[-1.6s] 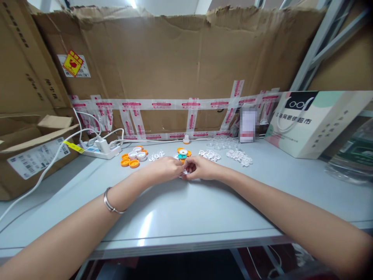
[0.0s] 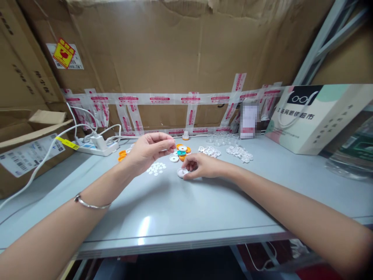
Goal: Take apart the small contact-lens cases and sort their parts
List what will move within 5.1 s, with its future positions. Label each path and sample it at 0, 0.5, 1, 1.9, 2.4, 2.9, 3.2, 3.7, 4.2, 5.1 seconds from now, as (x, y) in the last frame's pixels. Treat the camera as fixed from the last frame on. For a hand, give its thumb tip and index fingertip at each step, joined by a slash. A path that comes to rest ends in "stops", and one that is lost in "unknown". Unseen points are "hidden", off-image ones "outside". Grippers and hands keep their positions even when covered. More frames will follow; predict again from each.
white round lens-case cap: (183, 173) (183, 172) (183, 172) (192, 150) (193, 150) (195, 157) (194, 156) (187, 154) stops
small clear contact-lens case: (186, 135) (186, 135) (186, 135) (186, 135) (186, 135) (186, 135) (186, 135) (186, 135) (186, 135) (180, 127)
small white plastic insert: hidden hidden hidden (184, 174) (160, 153) (148, 157) hidden hidden hidden hidden
left hand: (174, 142)/(172, 144) (116, 159)/(117, 160) (122, 170)/(118, 173) (181, 174)/(184, 174) (158, 153)/(161, 155) (144, 156)/(146, 158) (148, 156)/(150, 156) (150, 155)/(151, 155) (149, 149)/(150, 150) (162, 148)/(162, 139)
right hand: (185, 179)/(183, 172) (186, 180)/(183, 171) (186, 179)/(183, 169) (184, 153)/(183, 149) (184, 151)/(183, 147) (201, 136)/(201, 137) (197, 157)/(196, 157) (189, 157)/(187, 159) (195, 138)/(197, 140) (178, 131)/(181, 127)

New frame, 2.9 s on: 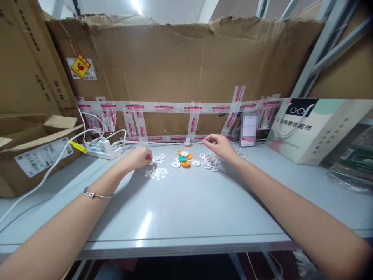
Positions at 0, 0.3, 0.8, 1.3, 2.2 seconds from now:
white round lens-case cap: (196, 163) (195, 163) (188, 161) stops
small clear contact-lens case: (188, 142) (188, 142) (188, 142) (188, 142) (183, 134)
left hand: (147, 161)/(150, 163) (151, 161)/(153, 161) (153, 161)/(154, 160) (153, 155)/(153, 155) (166, 154)/(166, 146)
right hand: (202, 143)/(202, 144) (198, 164)/(197, 163) (191, 164)/(189, 165) (196, 145)/(199, 147) (180, 139)/(183, 135)

